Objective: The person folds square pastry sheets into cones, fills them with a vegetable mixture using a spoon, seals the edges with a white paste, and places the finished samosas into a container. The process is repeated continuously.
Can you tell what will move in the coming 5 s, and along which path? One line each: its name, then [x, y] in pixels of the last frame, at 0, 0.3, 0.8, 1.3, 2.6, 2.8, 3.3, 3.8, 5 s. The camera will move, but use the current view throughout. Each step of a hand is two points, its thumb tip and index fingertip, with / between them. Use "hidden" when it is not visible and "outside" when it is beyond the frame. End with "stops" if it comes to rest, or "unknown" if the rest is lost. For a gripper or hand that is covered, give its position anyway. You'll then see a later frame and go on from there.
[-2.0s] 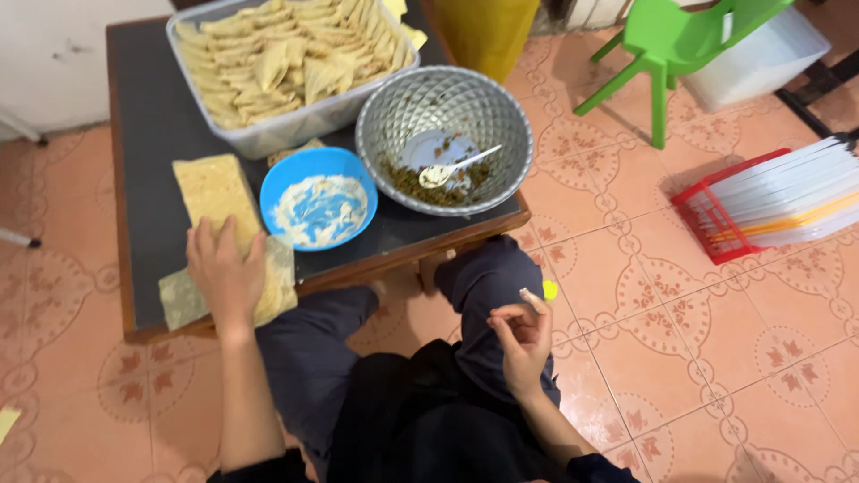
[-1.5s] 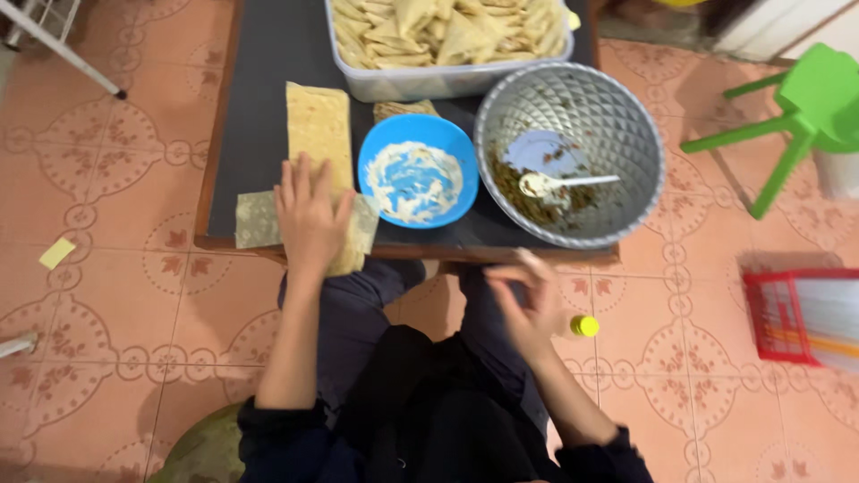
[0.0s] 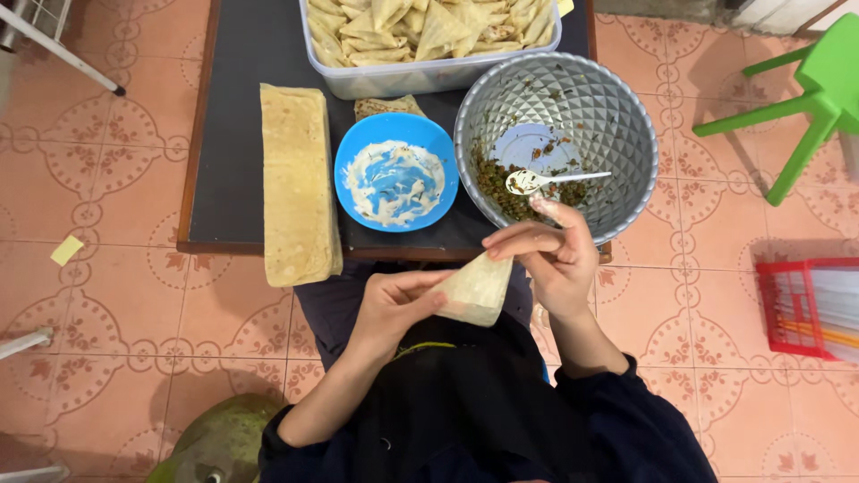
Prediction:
thin pastry sheet (samosa wrapper): [475, 290] [478, 274] [496, 308] [487, 289] [530, 299] [524, 303] [445, 257] [422, 251] [442, 255]
white plastic spoon: [552, 178] [552, 178] [552, 178] [552, 178] [552, 178] [552, 178] [552, 178] [546, 190] [548, 210]
left hand: [443, 294]/[453, 272] [453, 279]/[454, 258] [460, 282]/[476, 245] [465, 283]/[475, 237] [503, 311]/[530, 268] [507, 311]/[531, 268] [433, 276]/[424, 225] [406, 263]/[390, 222] [429, 259]/[417, 218]
right hand: [514, 244]/[536, 199] [507, 239]/[533, 177] [517, 265]/[509, 218] [518, 272]/[535, 223] [562, 273]/[583, 223] [554, 277]/[565, 232] [595, 196]/[595, 152] [576, 191]/[564, 164] [566, 217]/[569, 196]

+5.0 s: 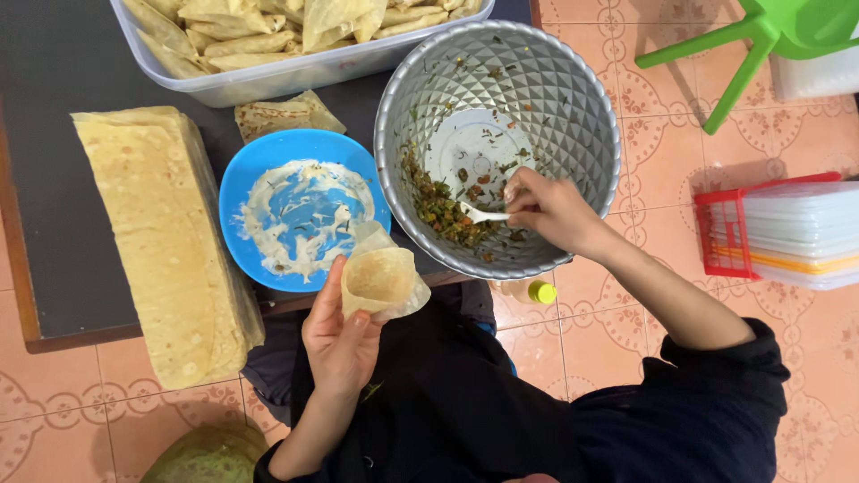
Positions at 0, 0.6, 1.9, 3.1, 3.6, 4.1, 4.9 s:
thin pastry sheet (samosa wrapper): [381, 279] [431, 256] [475, 246] [465, 256] [446, 321] [470, 292] [241, 343]
white plastic spoon: [494, 216] [531, 203] [557, 202] [515, 212] stops
left hand: [364, 311]/[341, 258] [424, 275]/[411, 224] [452, 278]/[445, 228] [473, 287]/[459, 242] [415, 293]/[433, 229] [412, 304]/[402, 268] [222, 373]/[226, 345]
right hand: [514, 218]/[515, 194] [573, 205]/[579, 180] [588, 231]/[596, 213] [519, 306]/[588, 229] [476, 315]/[460, 294] [469, 303]/[512, 248] [368, 277]/[307, 227]

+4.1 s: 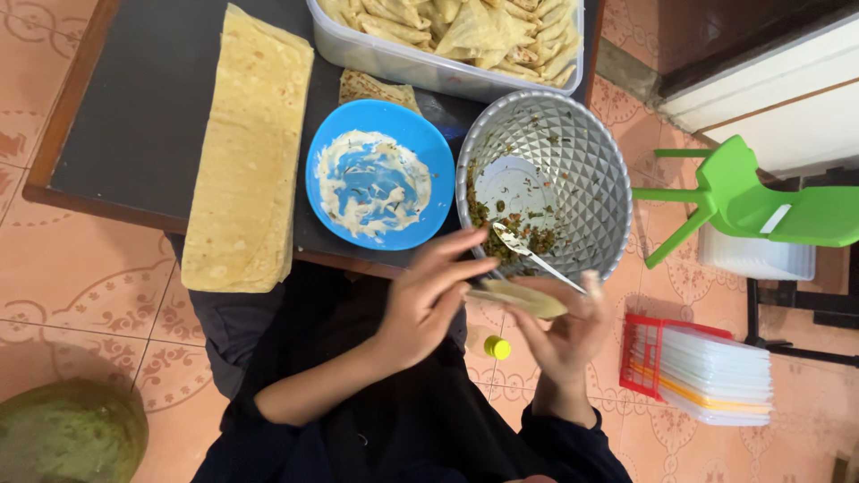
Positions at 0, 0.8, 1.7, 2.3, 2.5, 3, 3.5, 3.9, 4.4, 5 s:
thin pastry sheet (samosa wrapper): [519, 298] [267, 267] [277, 264] [383, 288] [393, 308] [391, 292] [384, 289] [384, 296] [385, 298] [243, 259]
left hand: [467, 289]/[481, 252] [236, 287]/[248, 263] [268, 279]/[281, 270] [377, 315]/[389, 298] [384, 326]/[392, 296] [385, 310]/[396, 267] [386, 309]/[405, 289] [364, 283]/[382, 306] [364, 273]/[385, 293] [268, 275]/[231, 236]
right hand: [506, 309]/[582, 270] [402, 260]/[377, 191] [407, 245]/[396, 222] [442, 240]/[418, 239] [437, 255]/[410, 258] [411, 310]/[452, 245] [427, 322]/[459, 255] [417, 297]/[451, 245] [417, 293]/[445, 250] [409, 290]/[388, 210]

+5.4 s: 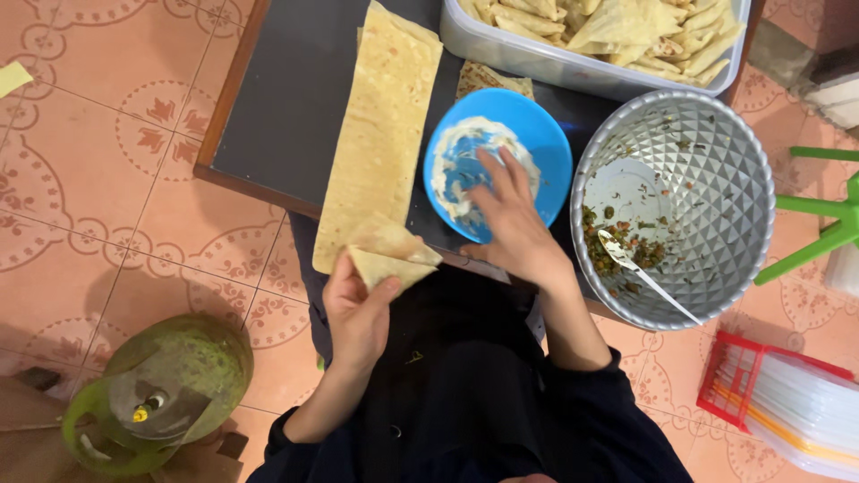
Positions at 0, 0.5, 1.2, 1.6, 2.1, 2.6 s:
thin pastry sheet (samosa wrapper): [389, 258] [470, 290] [503, 308] [493, 300] [498, 350] outside
left hand: [398, 280]/[380, 234] [463, 315]/[467, 253] [495, 321]/[506, 273] [484, 312]/[490, 253] [503, 324]/[501, 238] [334, 257]/[322, 227]
right hand: [466, 255]/[469, 201] [517, 248]/[506, 244] [534, 299]/[573, 252] [484, 331]/[537, 346] [513, 317]/[524, 256] outside

